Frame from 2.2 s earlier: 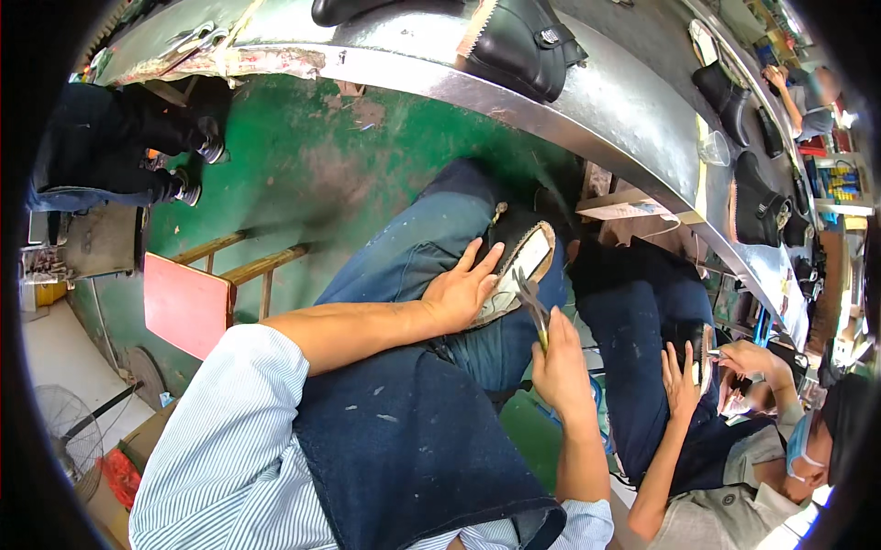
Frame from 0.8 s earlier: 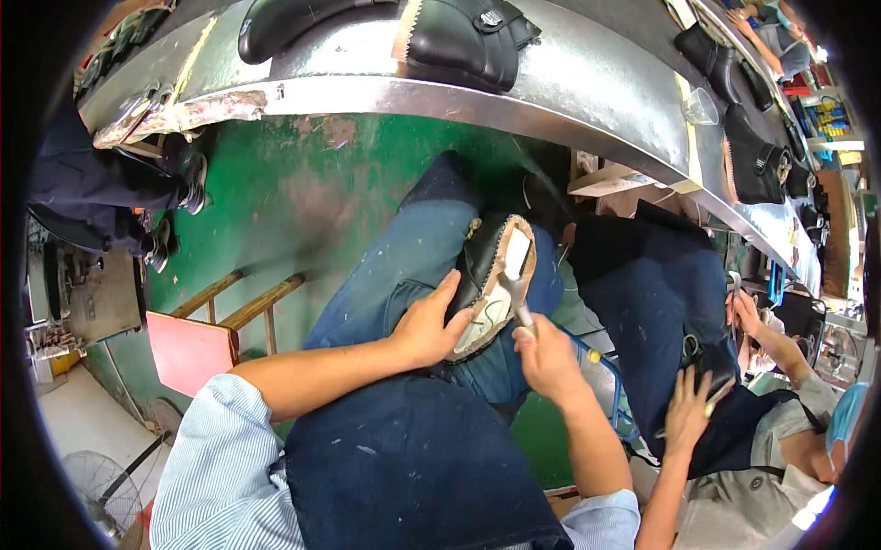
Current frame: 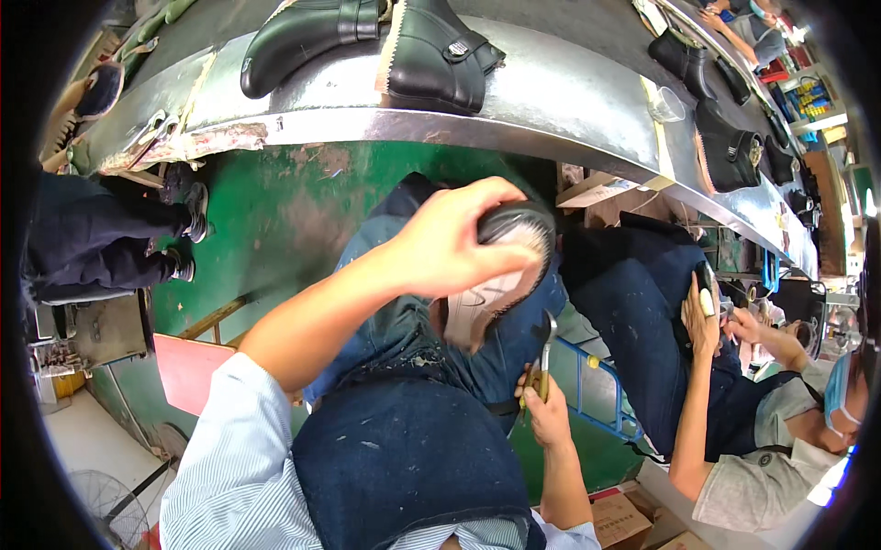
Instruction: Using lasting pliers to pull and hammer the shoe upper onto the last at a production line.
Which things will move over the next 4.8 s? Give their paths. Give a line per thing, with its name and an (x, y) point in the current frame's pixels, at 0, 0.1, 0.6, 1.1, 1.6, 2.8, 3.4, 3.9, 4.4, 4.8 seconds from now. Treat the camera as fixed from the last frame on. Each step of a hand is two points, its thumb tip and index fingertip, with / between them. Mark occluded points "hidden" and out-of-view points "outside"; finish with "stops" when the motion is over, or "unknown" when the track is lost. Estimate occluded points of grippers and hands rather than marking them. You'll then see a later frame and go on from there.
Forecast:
lasting pliers with yellow handles: (544, 357) (533, 355) (521, 315) (525, 331) (518, 318) (521, 297) (564, 333) (530, 263) (524, 288) (521, 295)
black ankle boot on a last: (496, 275) (481, 300) (506, 290) (507, 288) (497, 293) (496, 284) stops
left hand: (525, 259)/(517, 212) (531, 251)/(506, 231) (485, 296)/(487, 272) (486, 316)/(482, 309) (472, 273)/(477, 264) (492, 292)/(480, 237) (489, 282)/(502, 251) (493, 292)/(513, 266) (499, 293)/(473, 248) (479, 328)/(464, 260)
right hand: (528, 385)/(525, 370) (518, 388)/(516, 373) (522, 349)/(509, 342) (537, 370)/(544, 335) (534, 352)/(547, 347) (518, 328)/(519, 319) (554, 346)/(547, 348) (534, 283)/(546, 293) (522, 316)/(531, 309) (526, 327)/(532, 327)

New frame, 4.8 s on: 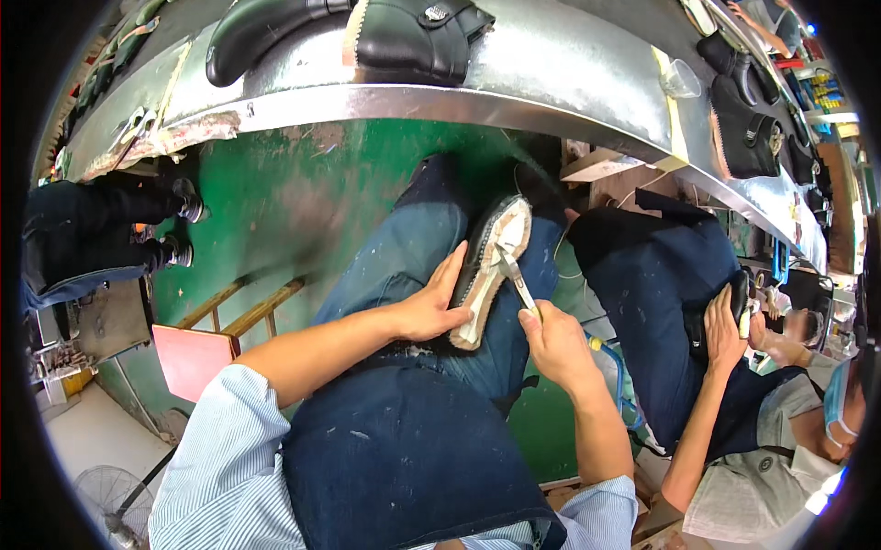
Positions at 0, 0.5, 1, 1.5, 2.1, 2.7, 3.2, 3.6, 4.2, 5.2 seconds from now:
lasting pliers with yellow handles: (519, 282) (530, 319) (549, 333) (543, 297) (534, 306) (522, 296) (519, 305) (523, 296) (528, 304) (488, 338)
black ankle boot on a last: (489, 271) (496, 275) (506, 283) (511, 271) (567, 182) outside stops
black ankle boot on a last: hidden hidden hidden hidden outside outside outside outside (464, 219) (456, 294)
left hand: (473, 316)/(459, 243) (479, 321)/(467, 247) (503, 315)/(501, 241) (505, 301)/(497, 229) (525, 188)/(537, 168) outside outside outside (447, 308)/(449, 210) (466, 289)/(482, 215)
right hand: (523, 317)/(530, 315) (522, 348)/(519, 350) (545, 344)/(526, 345) (546, 322)/(542, 313) (537, 327)/(517, 329) (550, 286)/(526, 292) (570, 267)/(542, 272) (561, 278)/(534, 282) (537, 325)/(513, 324) (479, 377)/(476, 352)

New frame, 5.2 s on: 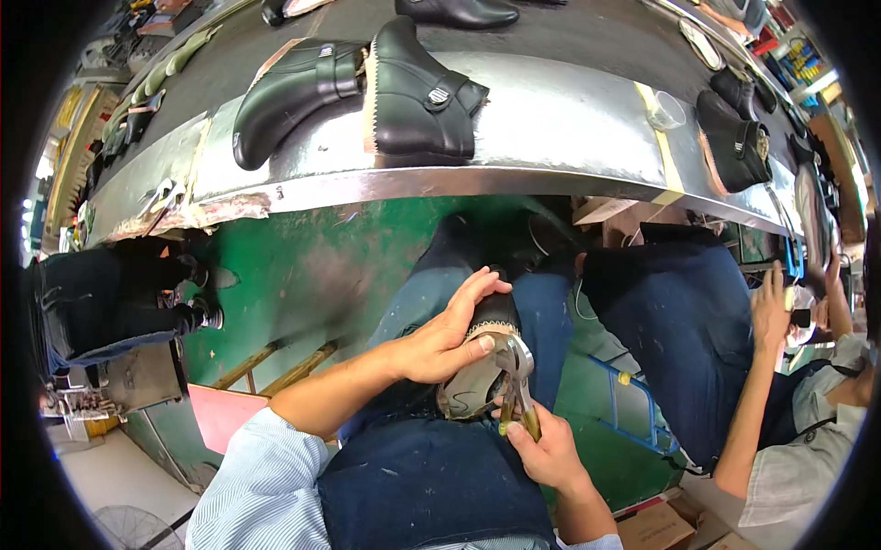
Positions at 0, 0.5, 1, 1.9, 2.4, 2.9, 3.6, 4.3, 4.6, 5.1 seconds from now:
lasting pliers with yellow handles: (518, 385) (515, 362) (535, 325) (546, 337) (510, 416) (510, 416) (510, 416) (510, 416) (510, 416) (534, 415)
black ankle boot on a last: (482, 351) (472, 350) (466, 349) (488, 346) (490, 340) (507, 322) (507, 325) (579, 350) (447, 346) (444, 346)
left hand: (490, 345)/(498, 276) (483, 335)/(496, 294) (469, 299)/(478, 273) (465, 380)/(451, 309) (472, 361)/(461, 273) (488, 305)/(498, 265) (497, 271)/(518, 288) (562, 416)/(608, 361) (454, 330)/(447, 263) (441, 305)/(442, 266)
right hand: (509, 423)/(506, 400) (506, 403)/(507, 388) (504, 369)/(517, 345) (505, 386)/(517, 352) (530, 422)/(538, 396) (557, 285)/(519, 270) (538, 294)/(515, 286) (604, 294)/(561, 280) (502, 377)/(512, 352) (541, 442)/(546, 415)

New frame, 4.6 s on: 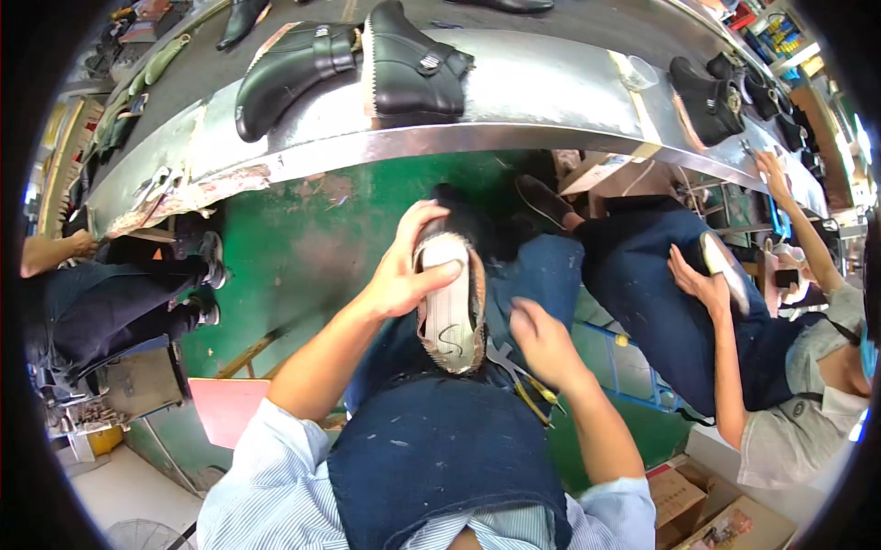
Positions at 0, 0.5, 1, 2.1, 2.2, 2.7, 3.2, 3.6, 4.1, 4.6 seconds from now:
lasting pliers with yellow handles: (518, 374) (538, 374) (495, 294) (514, 277) (495, 288) (522, 340) (543, 359) (557, 392) (603, 415) (532, 391)
black ankle boot on a last: (452, 293) (448, 298) (452, 300) (419, 300) (416, 302) (407, 315) (422, 323) (458, 344) (510, 359) (478, 311)
left hand: (457, 277)/(447, 215) (442, 257)/(441, 223) (451, 263)/(455, 225) (409, 247)/(408, 228) (394, 243)/(377, 237) (360, 342)/(403, 275) (370, 350)/(424, 284) (421, 363)/(482, 312) (468, 377)/(516, 333) (484, 331)/(488, 286)
right hand: (506, 327)/(513, 306) (548, 399)/(551, 371) (485, 330)/(473, 317) (493, 312)/(497, 306) (472, 326)/(480, 313) (531, 378)/(528, 350) (582, 372)/(573, 331) (601, 402)/(585, 366) (642, 441)/(642, 418) (547, 416)/(544, 403)

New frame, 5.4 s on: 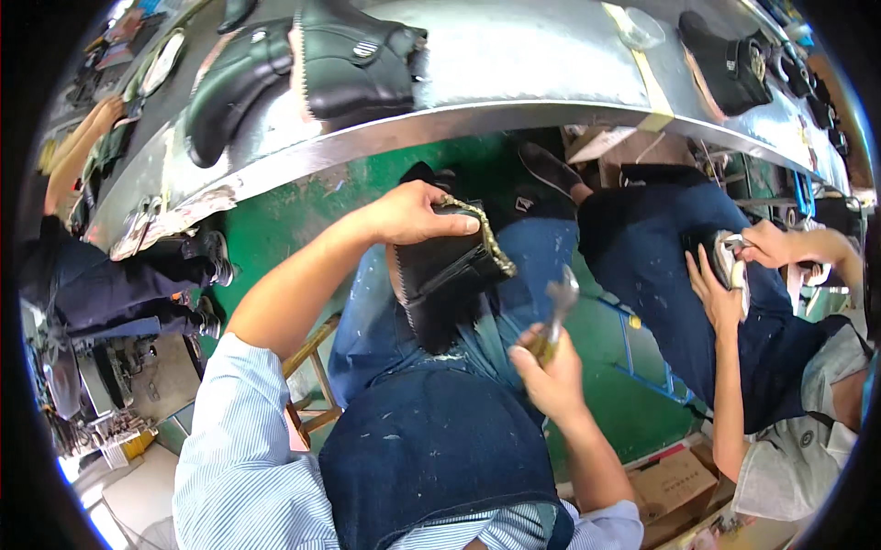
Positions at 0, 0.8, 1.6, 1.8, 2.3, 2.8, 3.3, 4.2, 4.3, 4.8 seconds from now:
lasting pliers with yellow handles: (557, 316) (543, 283) (523, 334) (494, 338) (532, 322) (521, 319) (538, 295) (516, 318) (534, 314) (568, 341)
black ankle boot on a last: (445, 272) (495, 297) (506, 287) (503, 283) (506, 283) (498, 291) (499, 289) (497, 290) (498, 281) (499, 290)
left hand: (475, 228)/(452, 227) (475, 274)/(483, 252) (489, 339)/(475, 265) (488, 337)/(471, 265) (498, 343)/(474, 271) (469, 279)/(484, 270) (484, 290)/(478, 253) (480, 328)/(462, 275) (484, 343)/(469, 281) (539, 221)/(511, 212)
right hand: (513, 351)/(532, 331) (514, 309)/(519, 281) (549, 358)/(541, 335) (507, 371)/(507, 352) (549, 352)/(547, 319) (534, 346)/(534, 327) (550, 326)/(557, 291) (524, 339)/(529, 333) (533, 342)/(535, 339) (560, 367)/(554, 355)

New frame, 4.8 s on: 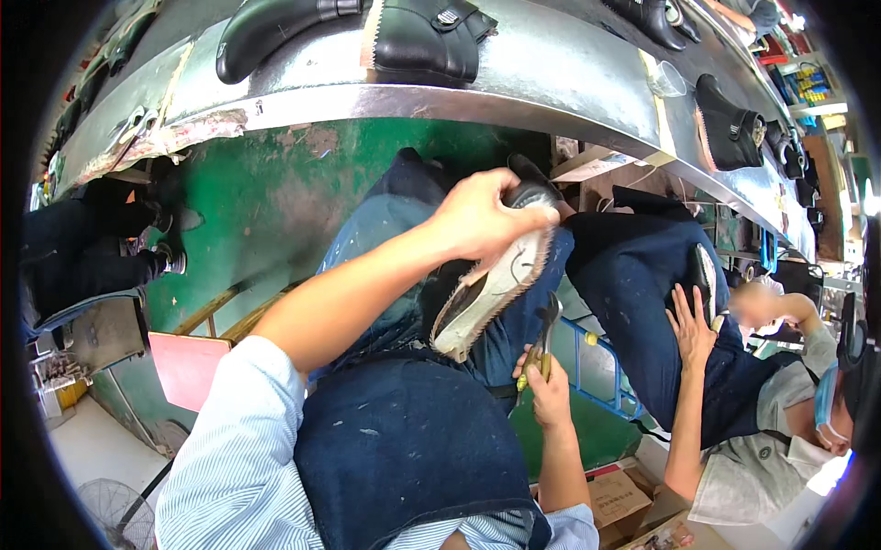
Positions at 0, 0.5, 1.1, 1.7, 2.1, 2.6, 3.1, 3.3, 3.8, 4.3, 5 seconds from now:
lasting pliers with yellow handles: (542, 338) (524, 332) (514, 321) (538, 305) (522, 309) (541, 258) (534, 297) (520, 309) (498, 329) (541, 338) (536, 295)
black ankle boot on a last: (493, 275) (491, 291) (490, 286) (501, 284) (504, 275) (498, 281) (501, 286) (499, 285) (503, 284) (499, 276) outside
left hand: (547, 215)/(515, 205) (472, 260)/(480, 254) (483, 282)/(480, 249) (501, 303)/(488, 234) (494, 294)/(520, 255) (497, 292)/(519, 261) (500, 293)/(479, 235) (501, 307)/(481, 241) (478, 324)/(474, 254) (523, 240)/(510, 236) (558, 8)/outside
right hand: (533, 362)/(526, 351) (528, 369)/(533, 337) (514, 352)/(518, 339) (548, 329)/(557, 299) (511, 338)/(500, 336) (544, 282)/(544, 301) (533, 323)/(539, 313) (523, 330)/(529, 323) (511, 352)/(514, 341) (542, 356)/(519, 354) (544, 300)/(520, 312)

